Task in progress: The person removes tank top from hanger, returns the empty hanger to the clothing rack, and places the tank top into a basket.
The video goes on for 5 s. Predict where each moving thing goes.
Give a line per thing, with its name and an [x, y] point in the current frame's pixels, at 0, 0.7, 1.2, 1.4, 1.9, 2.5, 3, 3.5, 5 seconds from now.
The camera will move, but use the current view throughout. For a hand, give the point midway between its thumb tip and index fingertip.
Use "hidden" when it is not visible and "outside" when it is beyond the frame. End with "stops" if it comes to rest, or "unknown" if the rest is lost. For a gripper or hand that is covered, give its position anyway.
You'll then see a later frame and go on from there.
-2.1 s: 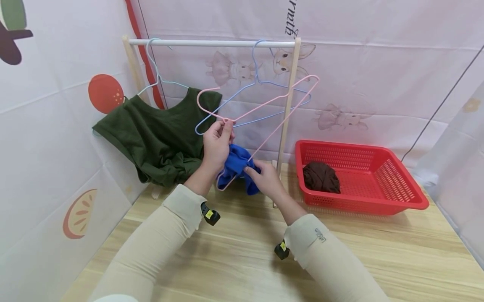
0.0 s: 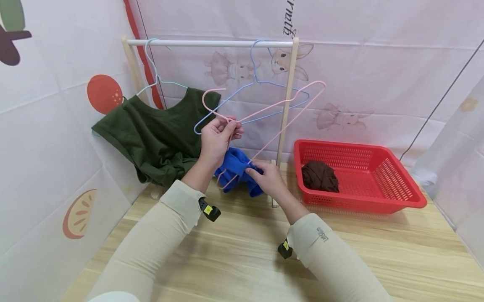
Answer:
pink wire hanger: [256, 124] [257, 122] [259, 121] [258, 121] [247, 122] [209, 114] [183, 95] [177, 93] [220, 98]
left hand: [232, 120] [233, 119] [235, 118] [234, 117] [225, 115] [192, 104] [166, 78] [162, 73] [217, 76]
right hand: [242, 167] [239, 180] [238, 187] [239, 190] [243, 188] stops

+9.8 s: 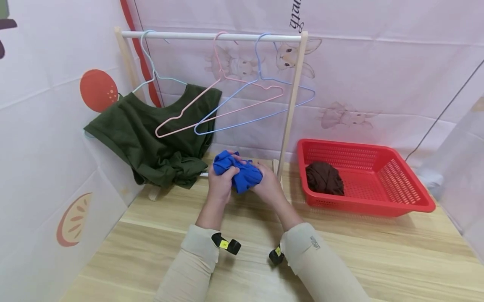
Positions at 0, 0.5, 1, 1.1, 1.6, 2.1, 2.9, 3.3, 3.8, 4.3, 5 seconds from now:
blue tank top: [239, 171] [246, 171] [249, 171] [248, 169] [252, 168] [249, 166] [249, 163] [252, 169] [256, 178] [257, 178] [255, 164]
left hand: [234, 160] [233, 159] [242, 162] [245, 164] [257, 169] [251, 160] [247, 152] [246, 154] [253, 171] [252, 178] [248, 161]
right hand: [243, 173] [253, 164] [253, 162] [253, 162] [254, 157] [256, 153] [240, 179] [253, 179] [266, 166] [265, 164] [252, 165]

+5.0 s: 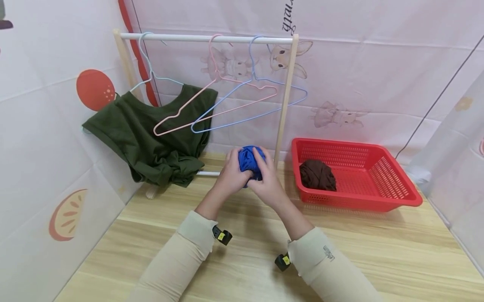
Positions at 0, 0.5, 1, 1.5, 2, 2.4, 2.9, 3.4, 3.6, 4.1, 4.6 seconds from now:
blue tank top: [250, 161] [253, 163] [256, 163] [261, 161] [257, 162] [256, 161] [257, 164] [263, 162] [268, 160] [285, 156] [321, 151]
left hand: [243, 159] [246, 161] [249, 160] [252, 157] [246, 151] [255, 153] [255, 155] [260, 154] [264, 152] [274, 151] [304, 161]
right hand: [246, 162] [239, 172] [243, 166] [250, 162] [249, 162] [249, 162] [246, 168] [252, 165] [256, 163] [274, 158] [311, 152]

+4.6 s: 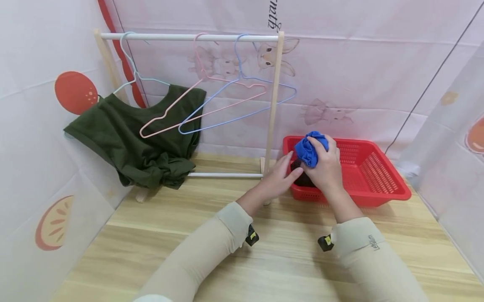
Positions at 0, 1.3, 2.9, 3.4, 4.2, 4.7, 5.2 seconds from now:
blue tank top: [311, 148] [333, 166] [330, 169] [329, 169] [337, 174] [334, 171] hidden
left hand: [294, 159] [311, 182] stops
right hand: [301, 150] [323, 168] [314, 175] [313, 177] [320, 164] [333, 164] unknown

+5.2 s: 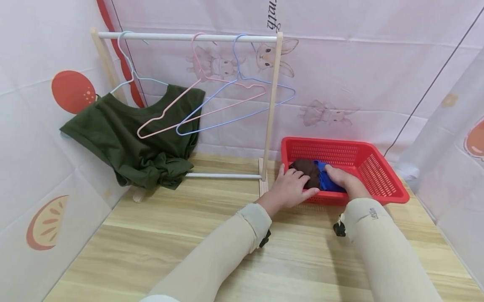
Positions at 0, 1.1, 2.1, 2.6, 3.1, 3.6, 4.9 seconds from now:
left hand: [310, 184] [298, 174] [260, 158] [242, 150] [228, 144] [201, 137] [137, 81]

